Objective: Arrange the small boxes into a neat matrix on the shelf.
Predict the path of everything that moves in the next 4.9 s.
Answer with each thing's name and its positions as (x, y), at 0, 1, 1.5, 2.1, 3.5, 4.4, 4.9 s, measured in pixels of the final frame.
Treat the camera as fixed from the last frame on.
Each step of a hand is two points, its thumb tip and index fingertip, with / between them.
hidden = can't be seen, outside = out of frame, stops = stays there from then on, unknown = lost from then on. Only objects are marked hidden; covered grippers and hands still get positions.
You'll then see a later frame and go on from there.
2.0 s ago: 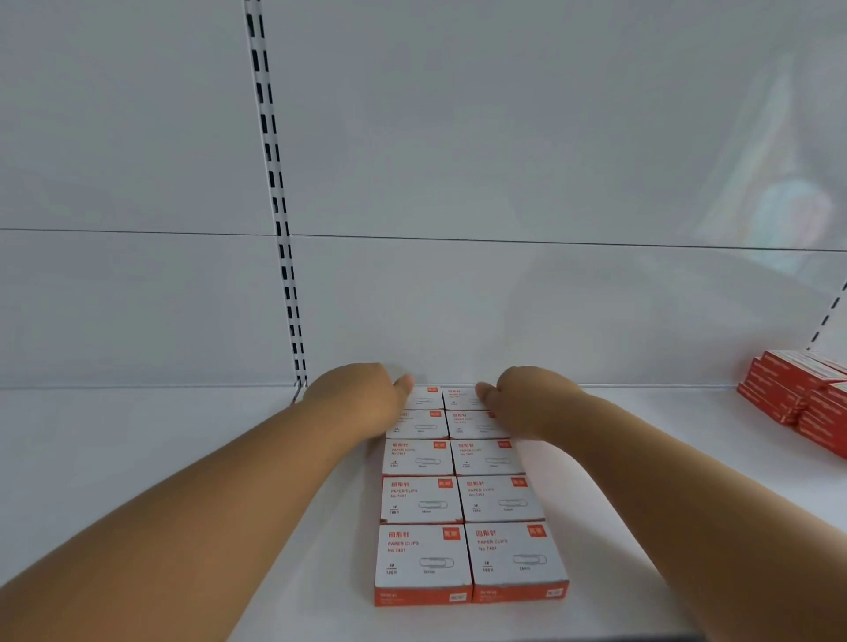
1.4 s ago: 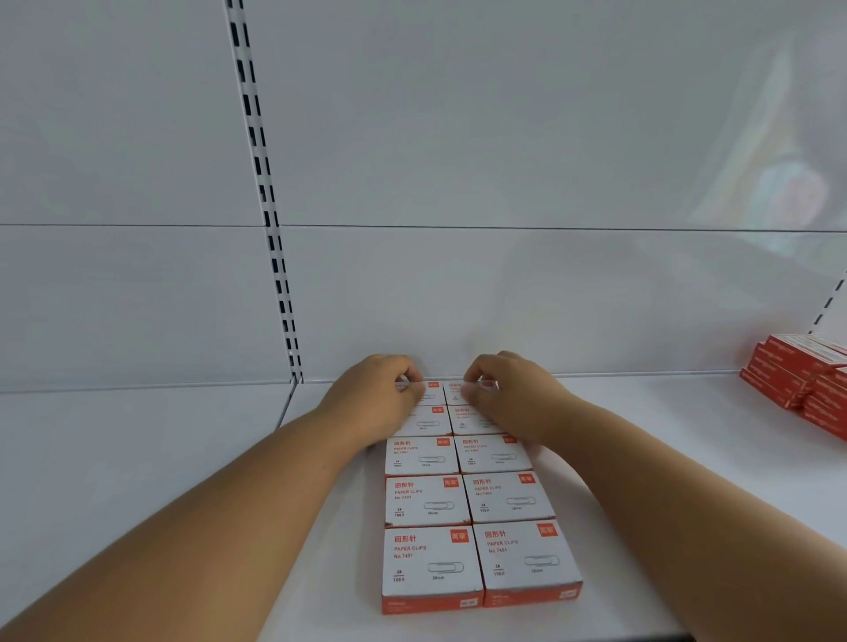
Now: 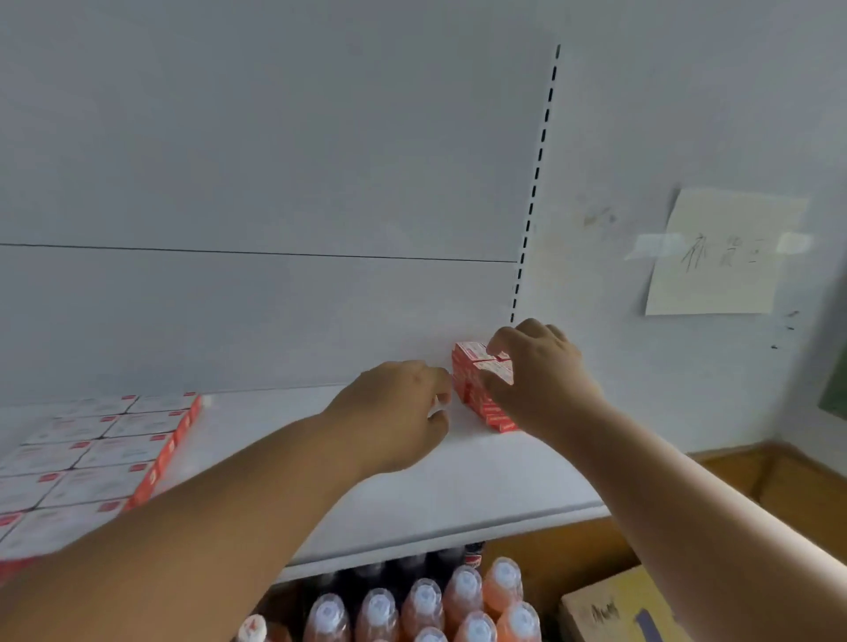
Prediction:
small red and white staple box: hidden (481, 362) (368, 379) (301, 489) hidden (325, 497) (325, 497)
small red and white staple box: hidden (533, 350) (459, 360) (389, 476) (404, 489) stops
small red and white staple box: hidden hidden hidden hidden hidden (502, 378) (453, 369)
small red and white staple box: hidden hidden hidden hidden hidden (533, 375) (507, 370)
left hand: (442, 406)/(450, 397) (460, 362)/(467, 361) (383, 397)/(365, 354) (320, 479)/(306, 456) (400, 459)/(385, 422) (484, 386)/(482, 398) (438, 371)/(429, 344)
right hand: (482, 370)/(487, 349) (538, 362)/(535, 356) (449, 387)/(445, 363) (388, 484)/(385, 452) (454, 429)/(450, 413) (544, 379)/(537, 379) (519, 373)/(502, 361)

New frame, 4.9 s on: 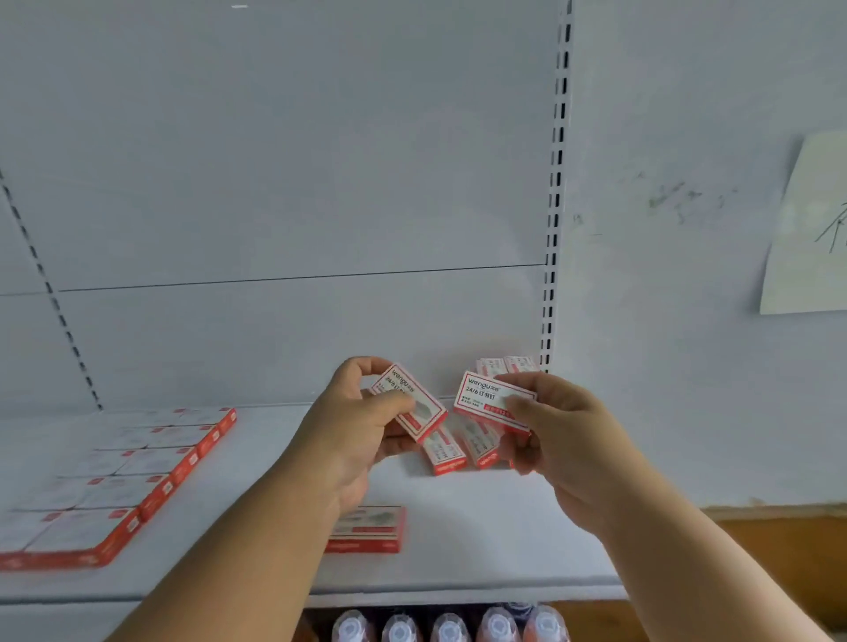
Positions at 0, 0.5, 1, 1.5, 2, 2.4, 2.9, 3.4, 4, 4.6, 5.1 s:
small red and white staple box: (409, 401) (267, 445) (299, 487) (305, 491) hidden hidden hidden (297, 489) stops
small red and white staple box: (494, 400) (356, 443) (373, 470) (379, 488) stops
small red and white staple box: hidden hidden hidden hidden (436, 448) (424, 417) (347, 373) (295, 398) (329, 461) (333, 462) hidden
small red and white staple box: hidden hidden hidden hidden (470, 435) (469, 385) (424, 368) (385, 388) (380, 457) (377, 460) (391, 462)
left hand: (409, 400)/(401, 369) (277, 435)/(283, 415) (301, 469)/(300, 472) (314, 472)/(306, 473) (431, 442)/(422, 418) (423, 418)/(428, 383) (344, 366)/(340, 356) (291, 404)/(308, 353) (312, 445)/(324, 451) (316, 439)/(328, 449) (339, 435)/(349, 438)
right hand: (507, 404)/(486, 389) (359, 447)/(343, 434) (386, 455)/(369, 456) (394, 449)/(389, 444) (466, 448)/(481, 443) (475, 398)/(477, 406) (399, 382)/(417, 359) (375, 397)/(379, 369) (380, 449)/(371, 443) (383, 444)/(382, 451) (429, 424)/(429, 429)

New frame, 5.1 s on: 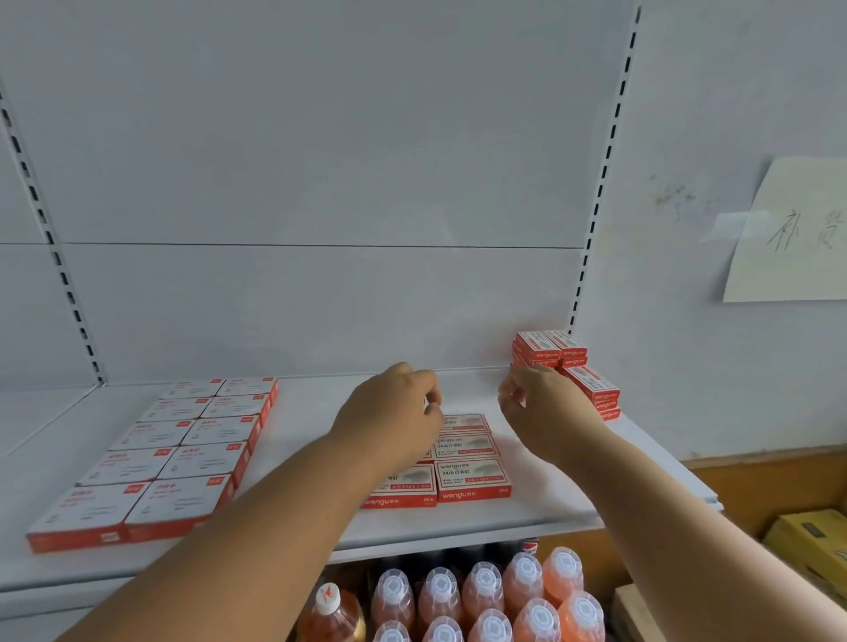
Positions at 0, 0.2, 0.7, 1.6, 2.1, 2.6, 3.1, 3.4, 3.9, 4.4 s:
small red and white staple box: (560, 410) (560, 413) (560, 421) (534, 346) (421, 347) (394, 369) (403, 404) (409, 407) stops
small red and white staple box: (590, 383) (590, 383) (592, 378) (591, 340) (491, 351) (465, 375) (454, 377) (445, 389) (446, 390) (445, 405)
left hand: (435, 397)/(441, 400) (495, 415)/(496, 412) (556, 430)/(545, 398) (513, 354)/(523, 337) (410, 355)/(409, 338) (395, 359)/(387, 346) (387, 391)/(389, 398) (391, 390)/(393, 397) (389, 388)/(392, 394) (393, 388)/(398, 397)
right hand: (508, 387)/(502, 392) (561, 413)/(555, 416) (588, 379)/(599, 372) (583, 365)/(580, 341) (473, 362)/(485, 339) (469, 374)/(469, 363) (452, 384)/(459, 358) (455, 386)/(462, 356) (449, 367)/(459, 359) (453, 396)/(465, 407)

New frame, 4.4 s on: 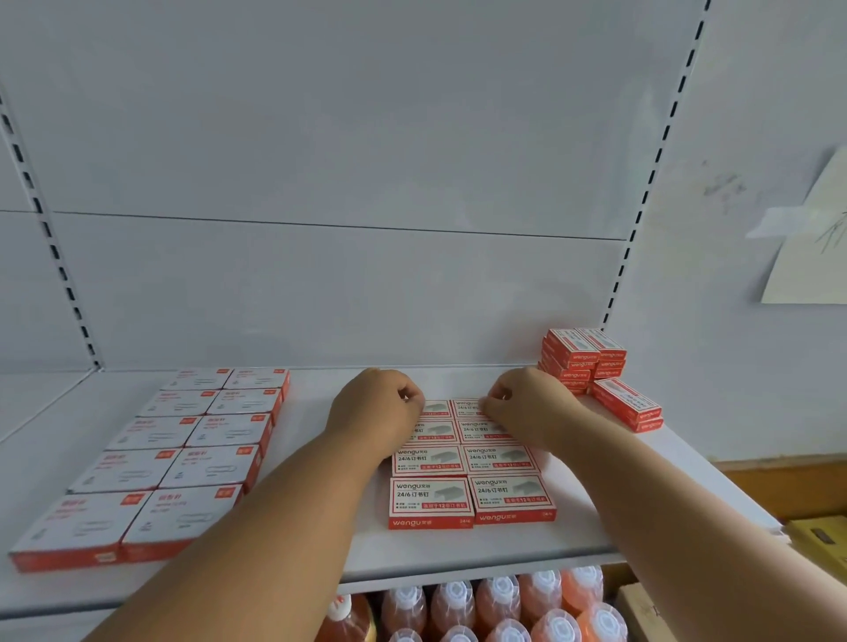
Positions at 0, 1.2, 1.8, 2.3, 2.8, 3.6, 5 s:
small red and white staple box: hidden (627, 384) (570, 339) (438, 348) (418, 375) (433, 388) (423, 389)
small red and white staple box: hidden (647, 389) (607, 361) (522, 350) (485, 368) (466, 389) hidden
left hand: (416, 388)/(420, 397) (636, 380)/(605, 367) (550, 357)/(539, 339) (444, 351)/(424, 318) (410, 360)/(405, 351) (415, 374)/(407, 378) (578, 344)/(557, 356)
right hand: (480, 399)/(493, 411) (661, 410)/(662, 376) (625, 397)/(620, 367) (522, 363)/(519, 357) (487, 356)/(494, 345) (486, 378)/(499, 377) (613, 351)/(613, 352)

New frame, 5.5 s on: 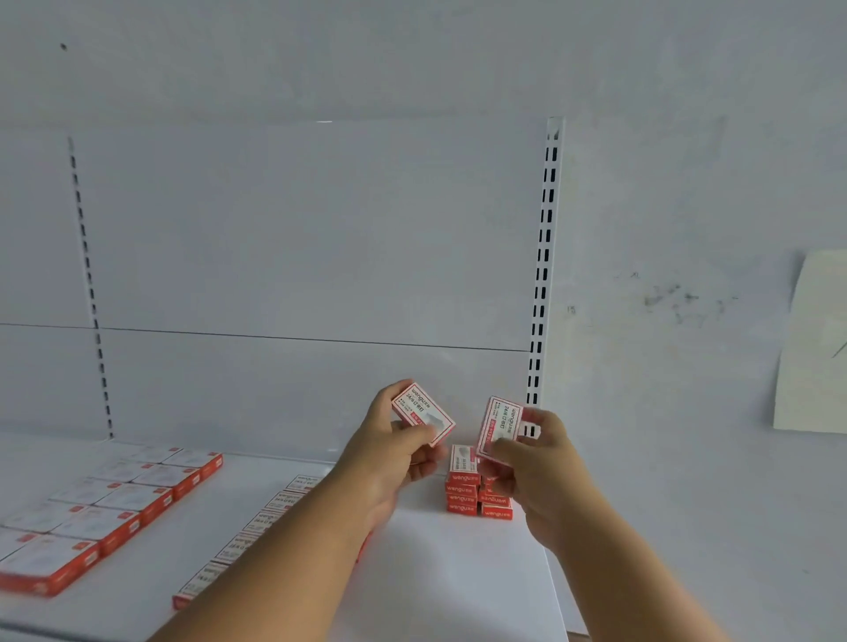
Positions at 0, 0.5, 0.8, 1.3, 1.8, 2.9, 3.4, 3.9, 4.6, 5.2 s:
small red and white staple box: (422, 413) (323, 432) (250, 479) (216, 560) (223, 571) hidden (220, 572) stops
small red and white staple box: (500, 428) (401, 451) (343, 498) (314, 564) (306, 580) (312, 588) stops
small red and white staple box: (463, 461) (463, 461) (463, 461) (463, 461) (463, 461) (463, 462) (460, 464) (405, 436) (276, 527) (273, 534)
small red and white staple box: hidden hidden (465, 468) (465, 468) (465, 468) (486, 465) (504, 462) (467, 437) (340, 542) (321, 543)
left hand: (437, 431)/(422, 385) (337, 432)/(312, 405) (250, 481)/(255, 456) (213, 580)/(231, 522) (215, 581)/(245, 522) (440, 461)/(449, 470) (448, 462)/(431, 478) (375, 422)/(397, 421) (249, 489)/(267, 500) (256, 501)/(272, 511)
right hand: (489, 451)/(503, 419) (375, 454)/(408, 429) (324, 499)/(348, 474) (292, 541)/(293, 535) (286, 606)/(291, 562) (501, 465)/(509, 473) (524, 472)/(521, 486) (485, 437)/(473, 432) (364, 531)/(352, 530) (346, 531)/(331, 535)

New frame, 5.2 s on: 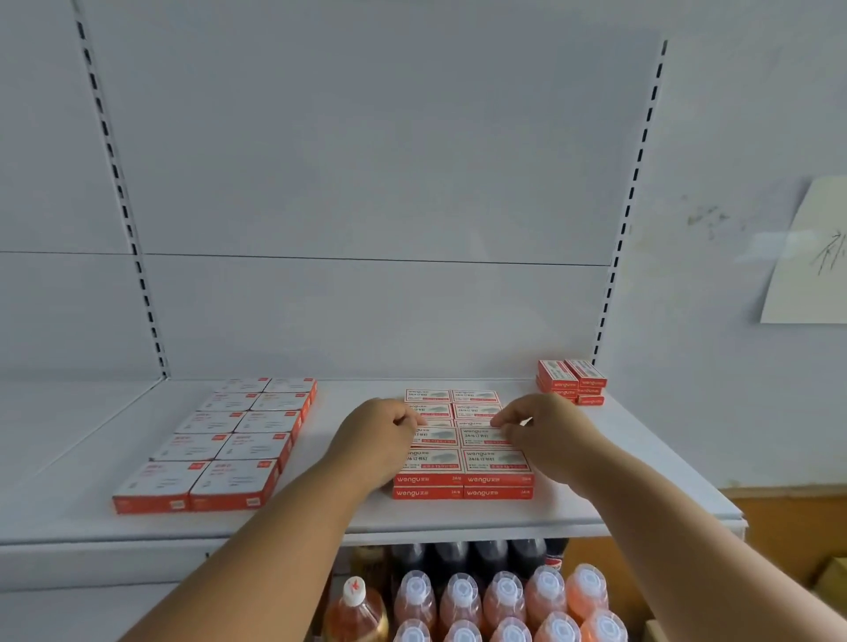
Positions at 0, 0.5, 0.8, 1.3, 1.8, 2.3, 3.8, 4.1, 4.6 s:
small red and white staple box: (557, 372) (557, 372) (557, 372) (552, 362) (480, 333) (424, 401) hidden hidden (437, 412)
small red and white staple box: (586, 372) (590, 371) (592, 371) (596, 354) (531, 325) (483, 402) hidden hidden (485, 414)
small red and white staple box: hidden hidden (560, 385) (560, 385) (560, 385) (560, 385) (559, 376) (555, 357) (455, 350)
small red and white staple box: hidden hidden (585, 385) (585, 385) (585, 385) (585, 385) (589, 373) (585, 363) (512, 357)
left hand: (411, 410)/(423, 418) (491, 380)/(515, 386) (562, 355)/(548, 371) (541, 363)/(544, 367) (469, 329)/(477, 319) (408, 393)/(411, 390) (554, 381)/(531, 390) (538, 355)/(543, 351) (438, 345)/(451, 335)
right hand: (506, 423)/(491, 428) (580, 389)/(575, 396) (597, 361)/(603, 362) (607, 360)/(604, 363) (542, 326)/(535, 319) (495, 393)/(493, 385) (596, 382)/(601, 389) (598, 372)/(586, 378) (529, 354)/(521, 352)

